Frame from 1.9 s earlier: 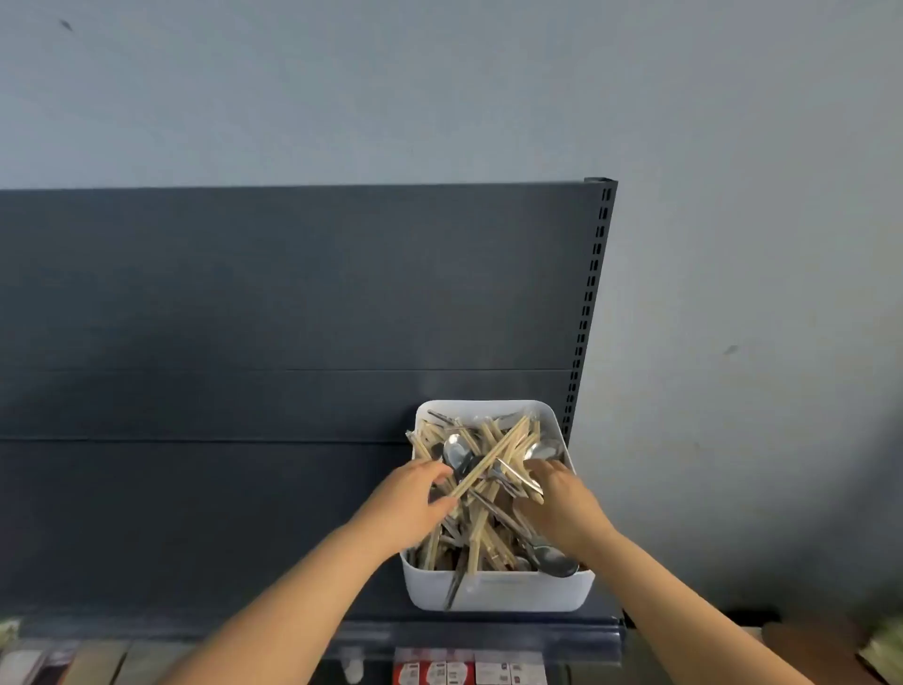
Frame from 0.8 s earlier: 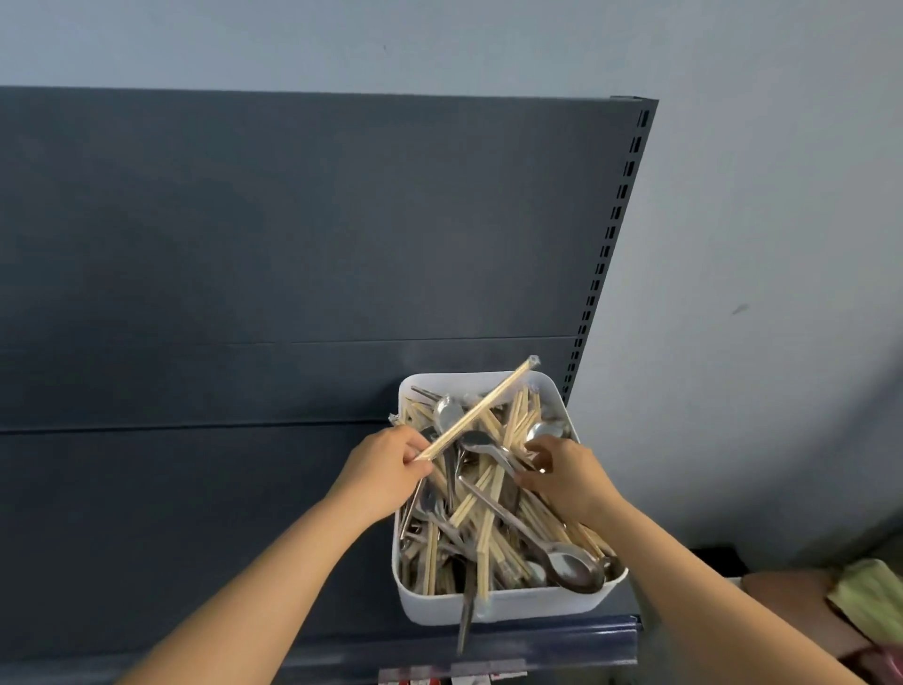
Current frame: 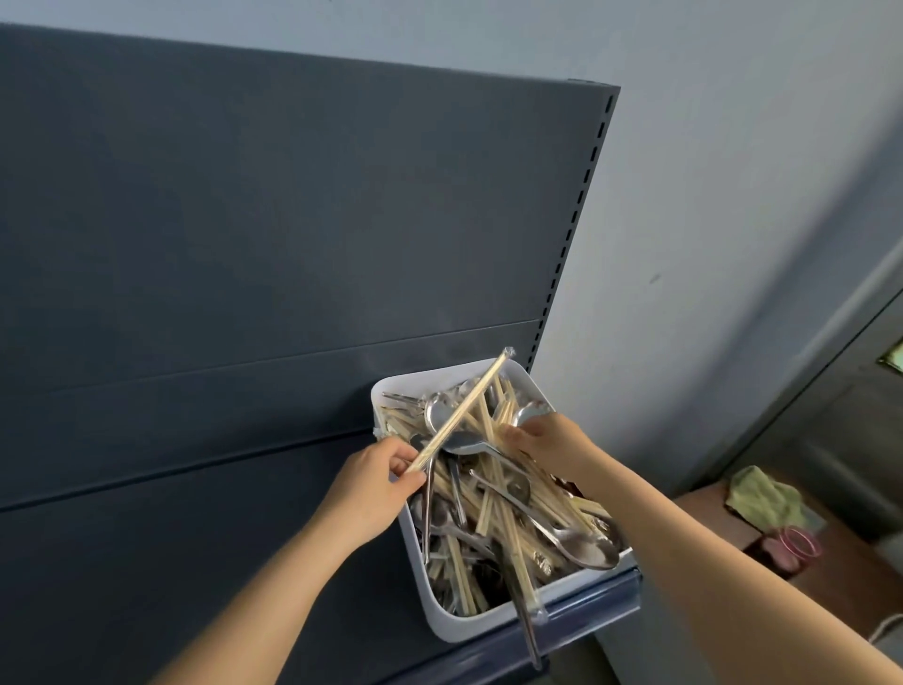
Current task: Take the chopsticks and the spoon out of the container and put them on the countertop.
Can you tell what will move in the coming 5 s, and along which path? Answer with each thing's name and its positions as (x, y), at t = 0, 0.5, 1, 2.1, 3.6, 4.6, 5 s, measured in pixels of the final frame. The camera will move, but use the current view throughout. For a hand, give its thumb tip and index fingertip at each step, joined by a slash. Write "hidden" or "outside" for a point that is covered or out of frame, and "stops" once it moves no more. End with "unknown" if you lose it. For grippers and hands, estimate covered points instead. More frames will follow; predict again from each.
bundle of wrapped wooden chopsticks: (460, 411) (457, 402) (471, 381) (513, 321) (454, 355) (313, 361) (83, 507)
bundle of wrapped wooden chopsticks: hidden hidden hidden hidden (525, 468) (475, 290) (181, 528)
left hand: (423, 466)/(423, 456) (420, 461)/(419, 449) (441, 441)/(442, 431) (484, 398)/(499, 378) (425, 424)/(441, 413) (277, 451)/(281, 429) (32, 605)/(49, 583)
right hand: (499, 420)/(528, 458) (464, 426)/(489, 434) (482, 395)/(483, 401) (520, 310)/(523, 312) (499, 426)/(506, 427) (446, 292)/(457, 283) (161, 491)/(178, 484)

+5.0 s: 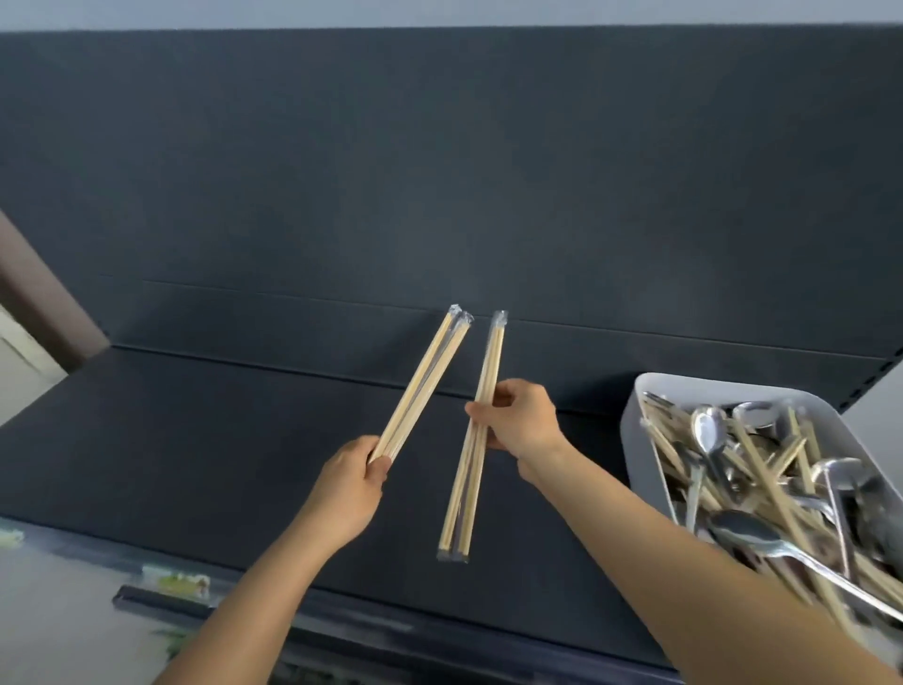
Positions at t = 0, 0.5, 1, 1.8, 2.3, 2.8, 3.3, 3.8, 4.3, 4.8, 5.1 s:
bundle of wrapped wooden chopsticks: (416, 395) (363, 432) (349, 446) stops
bundle of wrapped wooden chopsticks: (476, 438) (386, 471) (374, 482) stops
pair of metal spoons: hidden hidden hidden (775, 552) (807, 569) (836, 454) (779, 413) (759, 417) (789, 412) (797, 406) (788, 392)
pair of metal spoons: hidden hidden hidden hidden hidden hidden hidden hidden (841, 485) (867, 445) outside
left hand: (383, 449)/(387, 439) (329, 466)/(334, 466) (337, 461)/(333, 440) (700, 461)/(695, 431) (813, 582)/(795, 522) (817, 493)/(805, 472) (761, 456)/(753, 466) (736, 455)/(714, 464) (753, 452)/(750, 462) (754, 445)/(763, 457) (755, 433)/(752, 434)
right hand: (468, 404)/(478, 403) (388, 436)/(400, 434) (407, 437)/(418, 411) (796, 477)/(810, 457) (812, 478)/(812, 446) (899, 382)/(900, 396) (839, 409)/(829, 403) (837, 526)/(816, 443) (837, 499)/(823, 483) (889, 423)/(866, 424) outside

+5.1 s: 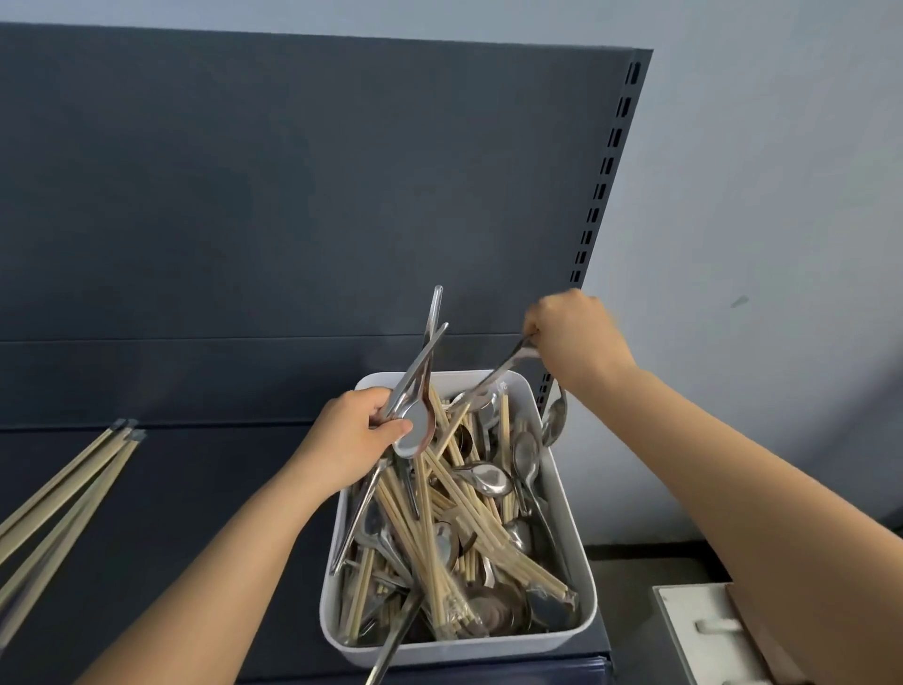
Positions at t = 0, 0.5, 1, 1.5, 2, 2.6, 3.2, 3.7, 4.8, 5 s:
pair of metal spoons: (415, 379) (234, 363) outside outside outside outside outside outside stops
pair of metal spoons: (529, 367) (375, 359) outside outside outside outside outside hidden hidden hidden
left hand: (407, 420)/(406, 421) (231, 410)/(231, 415) outside outside outside outside outside outside (369, 460)/(395, 425) (395, 453)/(418, 422)
right hand: (561, 335)/(537, 338) (399, 320)/(390, 320) outside outside outside outside outside outside (429, 497)/(475, 468) (403, 502)/(449, 460)

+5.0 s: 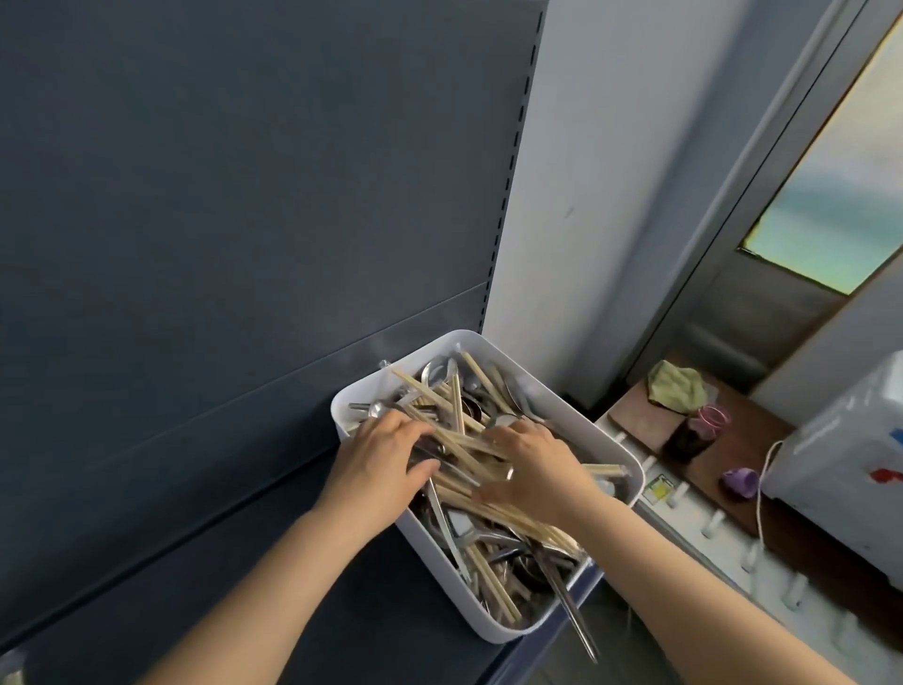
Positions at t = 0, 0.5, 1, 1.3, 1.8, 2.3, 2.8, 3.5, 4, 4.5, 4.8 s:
bundle of wrapped wooden chopsticks: (473, 442) (470, 415) (527, 371) (529, 358) (511, 315) (483, 310) (293, 451) outside outside stops
bundle of wrapped wooden chopsticks: (451, 403) (451, 403) (454, 400) (444, 404) (450, 368) (415, 320) (165, 640) outside stops
left hand: (443, 450)/(438, 412) (446, 439)/(431, 414) (488, 403)/(437, 411) (464, 389)/(441, 405) (466, 346)/(444, 349) (409, 278)/(384, 273) (116, 566)/(71, 574) outside (54, 684)/(2, 680) (377, 488)/(346, 460) (439, 449)/(410, 428)
right hand: (472, 487)/(478, 429) (500, 437)/(489, 411) (549, 396)/(541, 376) (553, 387)/(544, 369) (534, 349)/(526, 331) (507, 348)/(497, 325) (355, 479)/(344, 443) outside/(134, 683) (151, 649)/(145, 563) (421, 427)/(420, 401) (457, 407)/(442, 382)

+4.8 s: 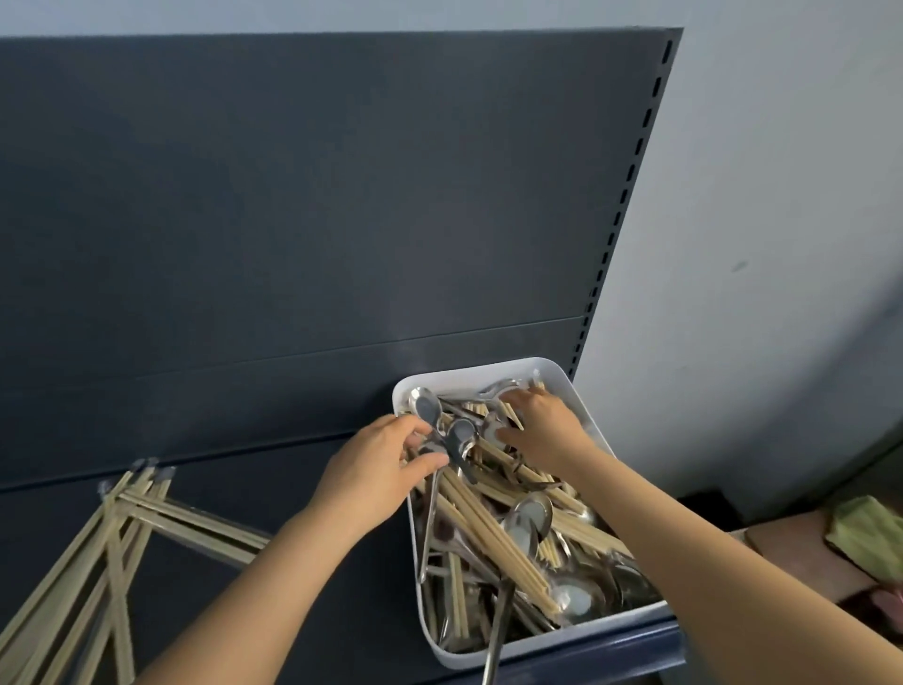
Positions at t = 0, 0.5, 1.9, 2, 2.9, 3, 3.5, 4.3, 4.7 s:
pair of metal spoons: (440, 421) (440, 422) (376, 335) (337, 337) outside outside outside outside outside
pair of metal spoons: hidden (505, 436) (505, 326) (471, 326) outside outside outside outside outside
left hand: (447, 450)/(436, 423) (460, 435)/(442, 415) (379, 350)/(377, 336) (340, 356)/(337, 342) outside outside outside outside outside
right hand: (496, 426)/(495, 398) (507, 425)/(513, 436) (530, 300)/(522, 296) (497, 298)/(491, 293) outside outside outside outside outside

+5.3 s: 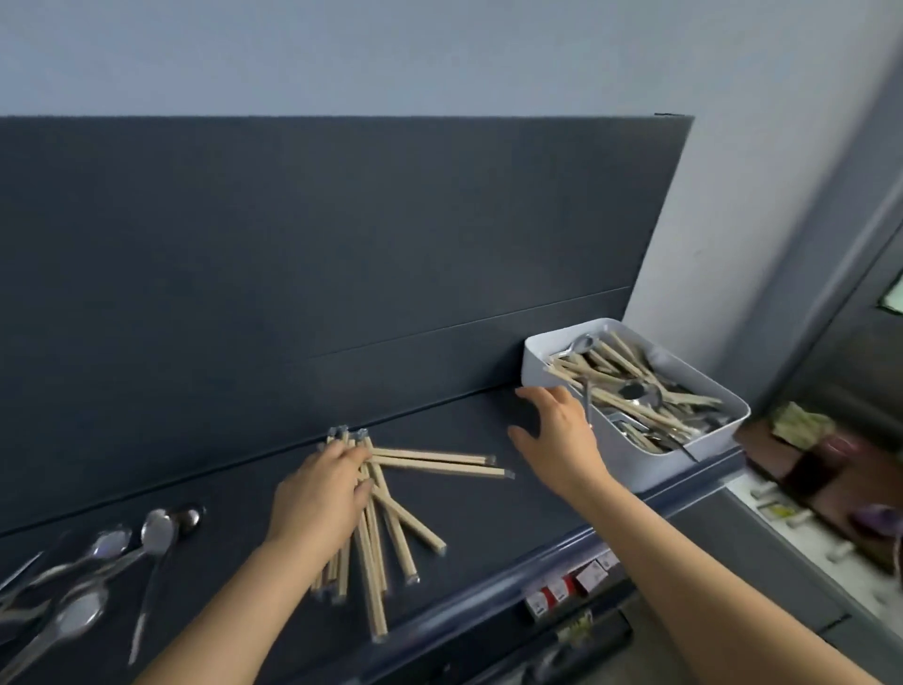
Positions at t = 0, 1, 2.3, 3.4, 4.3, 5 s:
bundle of wrapped wooden chopsticks: (621, 404) (630, 411) (649, 331) (666, 354) (630, 335) (501, 425)
pair of metal spoons: hidden hidden (659, 418) (650, 421) (583, 364) (433, 553)
metal spoon: hidden (589, 396) (582, 342) (590, 375) stops
left hand: (376, 468)/(374, 442) (604, 375)/(592, 361) (599, 339)/(581, 315) (669, 412)/(656, 381) (573, 335)/(566, 325) (415, 523)/(397, 530)
right hand: (512, 422)/(519, 383) (639, 395)/(631, 382) (675, 332)/(669, 339) (674, 344)/(660, 340) (645, 330)/(634, 328) (513, 424)/(502, 422)

